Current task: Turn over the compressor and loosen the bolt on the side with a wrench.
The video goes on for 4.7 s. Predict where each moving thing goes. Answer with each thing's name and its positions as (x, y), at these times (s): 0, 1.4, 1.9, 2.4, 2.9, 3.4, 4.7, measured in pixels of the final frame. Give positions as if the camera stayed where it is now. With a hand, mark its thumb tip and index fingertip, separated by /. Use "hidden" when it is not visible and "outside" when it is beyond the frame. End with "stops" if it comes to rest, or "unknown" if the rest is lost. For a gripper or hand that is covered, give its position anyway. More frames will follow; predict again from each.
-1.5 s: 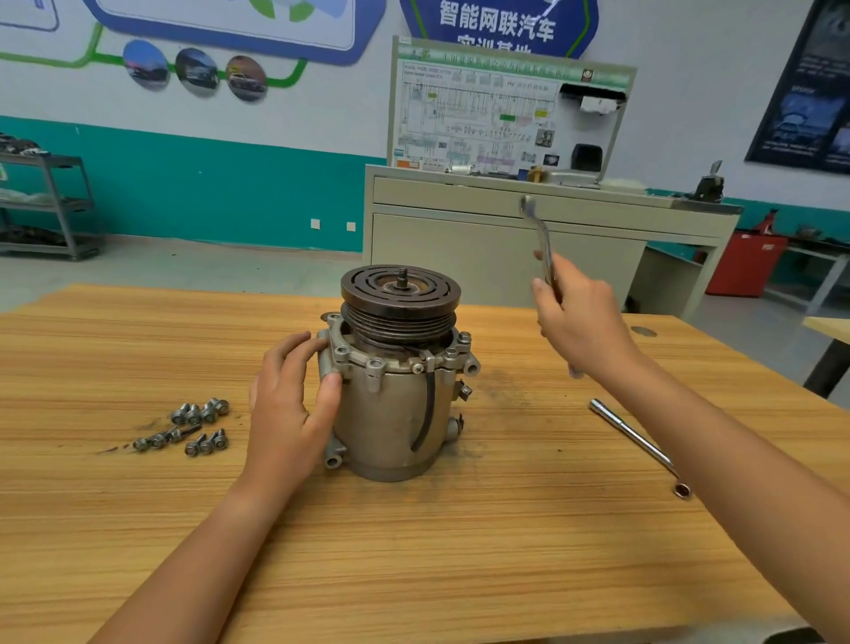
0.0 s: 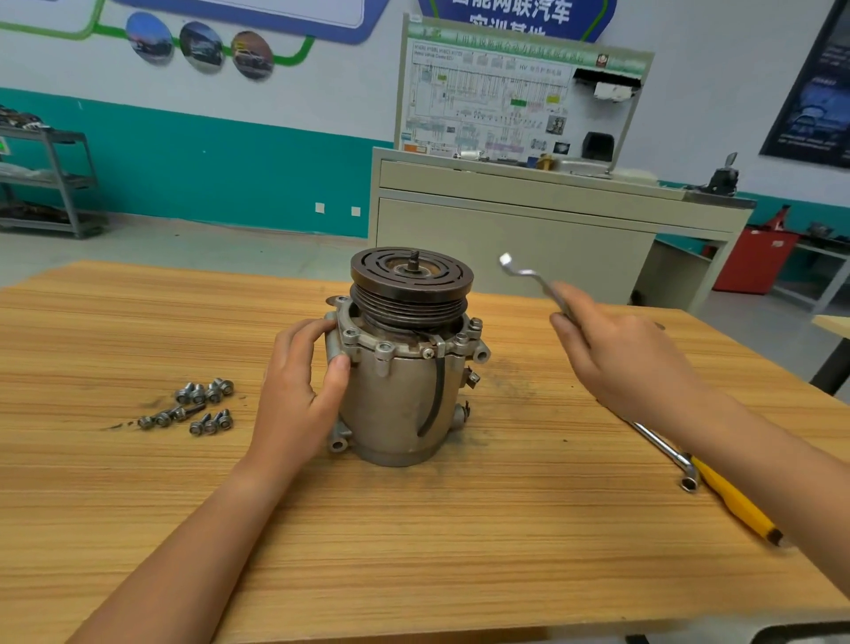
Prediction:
silver offset ring wrench: (560, 301) (507, 336) (478, 314) (528, 325) (507, 324) (520, 308) (519, 350)
left hand: (339, 354)/(336, 315) (340, 353)/(340, 315) (341, 354)/(340, 316) (341, 353)/(339, 315) (341, 354)/(339, 314) (340, 354)/(338, 313) (360, 365)/(341, 312)
right hand: (549, 319)/(538, 288) (565, 337)/(498, 300) (510, 313)/(493, 307) (541, 342)/(508, 293) (562, 347)/(509, 282) (553, 300)/(525, 290) (519, 345)/(530, 355)

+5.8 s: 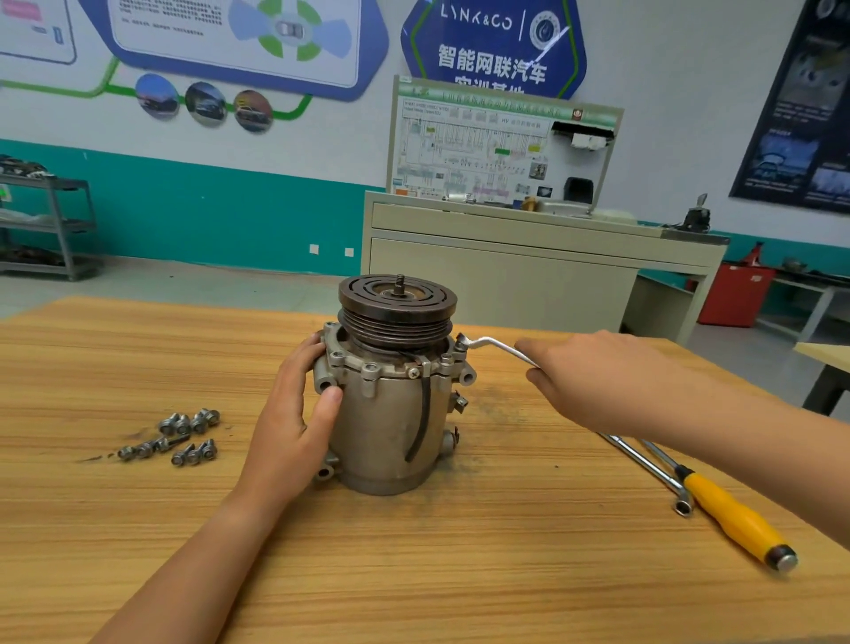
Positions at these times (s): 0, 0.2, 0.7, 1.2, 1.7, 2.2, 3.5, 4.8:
silver offset ring wrench: (523, 357) (515, 367) (535, 359) (511, 349) (497, 321) (552, 292) (498, 327) (503, 348)
right hand: (526, 358)/(515, 347) (541, 368)/(511, 345) (525, 353)/(531, 357) (526, 370)/(539, 367) (530, 316)/(506, 308) (548, 308)/(540, 300) (521, 322)/(506, 316) (541, 363)/(509, 321)

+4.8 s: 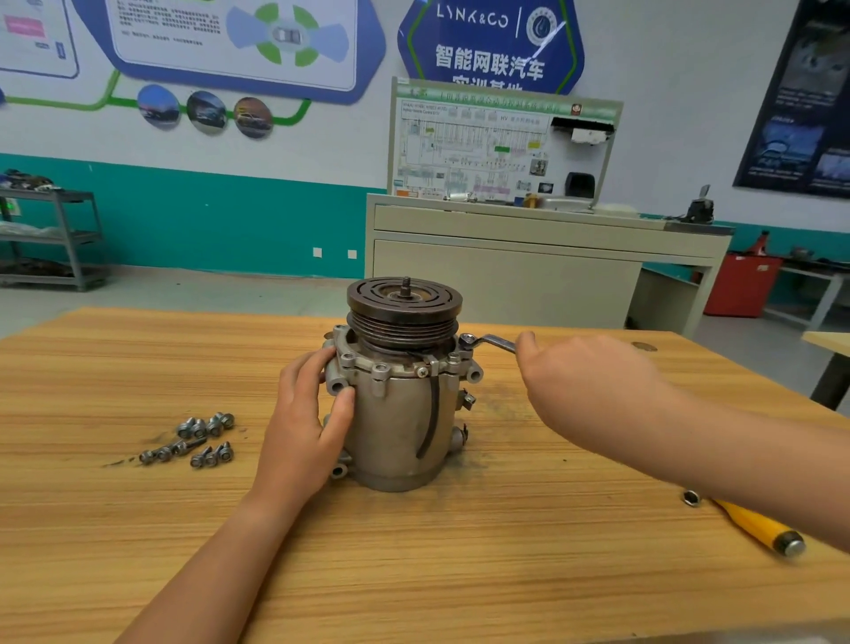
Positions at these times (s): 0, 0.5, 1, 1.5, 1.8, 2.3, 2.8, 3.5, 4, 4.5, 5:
silver offset ring wrench: (509, 347) (476, 320) (520, 341) (504, 342) (503, 341) (475, 323) (527, 339) (497, 334) (469, 321) (512, 345) (497, 339)
right hand: (547, 360)/(514, 320) (495, 308)/(481, 309) (551, 348)/(510, 318) (529, 348)/(513, 333) (512, 349)/(505, 332) (493, 306)/(472, 307) (554, 352)/(523, 327) (547, 328)/(495, 309) (474, 308)/(455, 298) (534, 353)/(501, 326) (540, 350)/(521, 351)

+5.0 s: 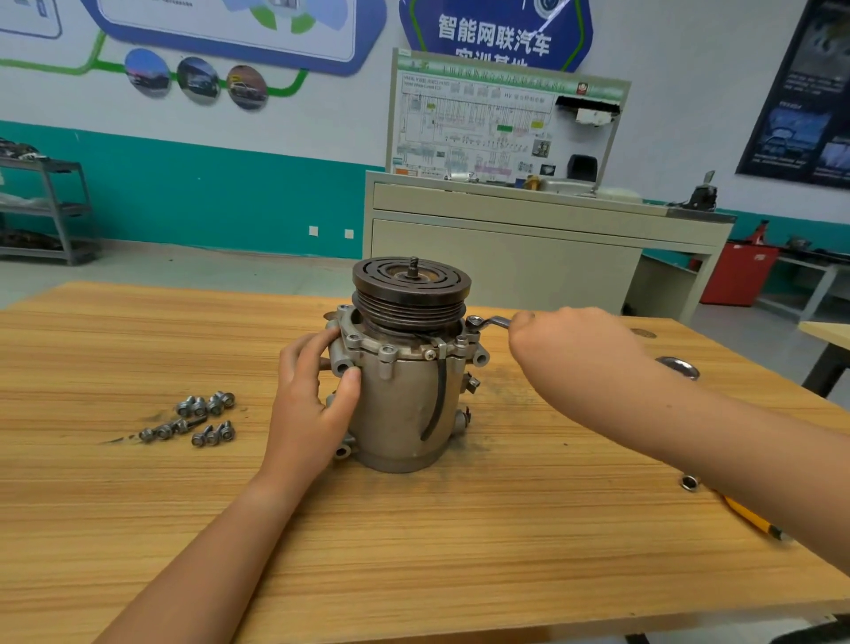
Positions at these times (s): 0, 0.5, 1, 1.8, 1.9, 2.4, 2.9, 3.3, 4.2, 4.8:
silver offset ring wrench: (505, 323) (481, 306) (545, 293) (509, 309) (490, 307) (553, 278) (499, 321) (501, 316) (543, 337) (501, 320)
right hand: (549, 335)/(529, 335) (500, 289)/(485, 288) (579, 302)/(554, 289) (541, 300)/(517, 297) (515, 292)/(497, 295) (542, 288)/(527, 261) (555, 332)/(500, 289) (534, 313)/(493, 290) (532, 340)/(513, 314) (525, 331)/(524, 328)

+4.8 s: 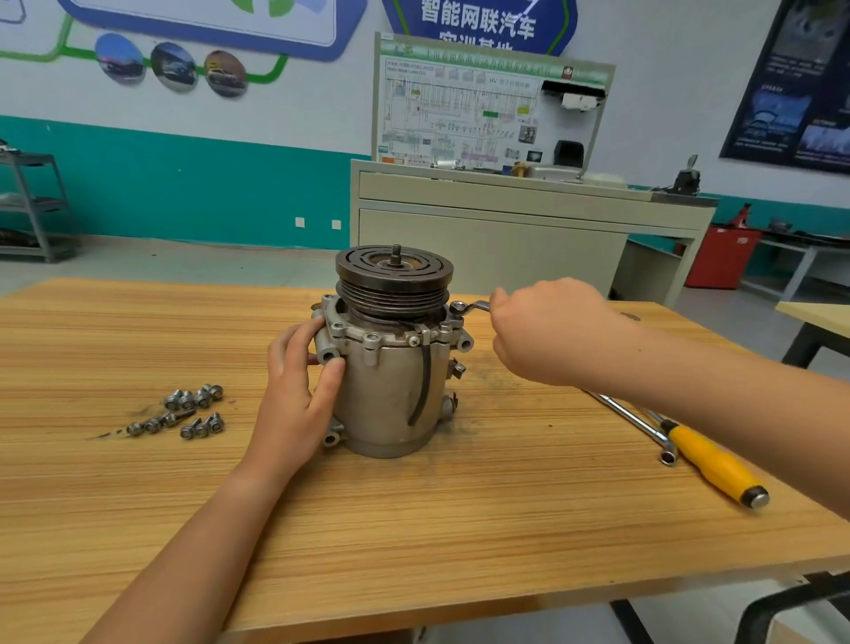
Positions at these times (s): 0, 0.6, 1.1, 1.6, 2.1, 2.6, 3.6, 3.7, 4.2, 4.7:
silver offset ring wrench: (485, 305) (474, 272) (503, 304) (495, 307) (494, 294) (512, 238) (498, 297) (482, 288) (528, 255) (484, 307)
right hand: (507, 316)/(508, 313) (490, 257)/(481, 255) (553, 319)/(511, 284) (533, 313)/(500, 293) (536, 288)/(503, 276) (498, 250)/(493, 241) (539, 300)/(508, 284) (516, 278)/(494, 271) (525, 268)/(524, 251) (520, 315)/(503, 304)

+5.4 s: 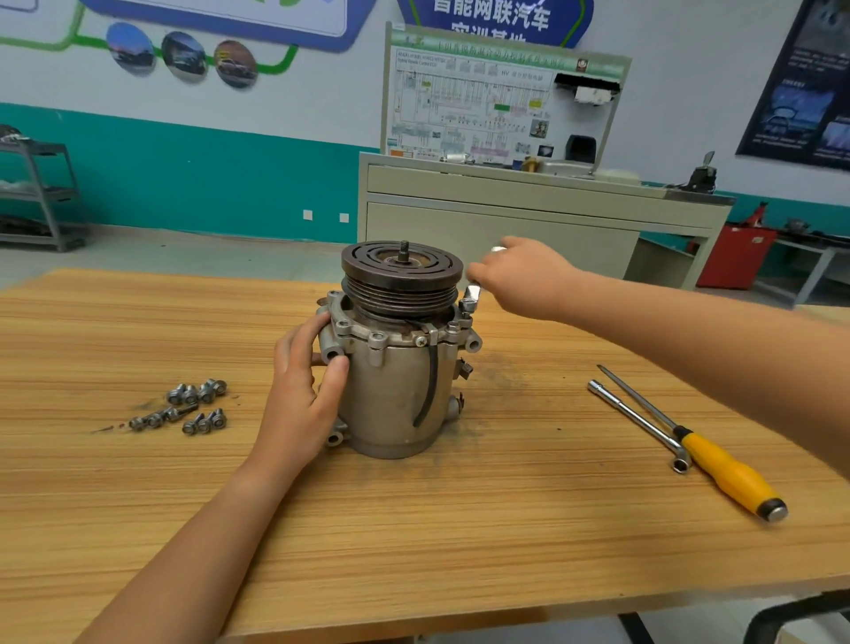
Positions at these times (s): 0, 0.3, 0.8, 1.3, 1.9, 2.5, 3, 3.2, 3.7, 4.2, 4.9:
silver offset ring wrench: (474, 288) (537, 227) (501, 308) (498, 303) (467, 290) (509, 305) (503, 304) (503, 288) (555, 256) (502, 305) (490, 290)
right hand: (490, 273)/(470, 272) (517, 235)/(511, 217) (544, 315)/(513, 298) (523, 311)/(524, 308) (470, 280)/(454, 272) (551, 313)/(515, 294) (547, 312)/(493, 276) (545, 283)/(517, 274) (535, 265)/(531, 234) (539, 318)/(508, 306) (525, 283)/(505, 278)

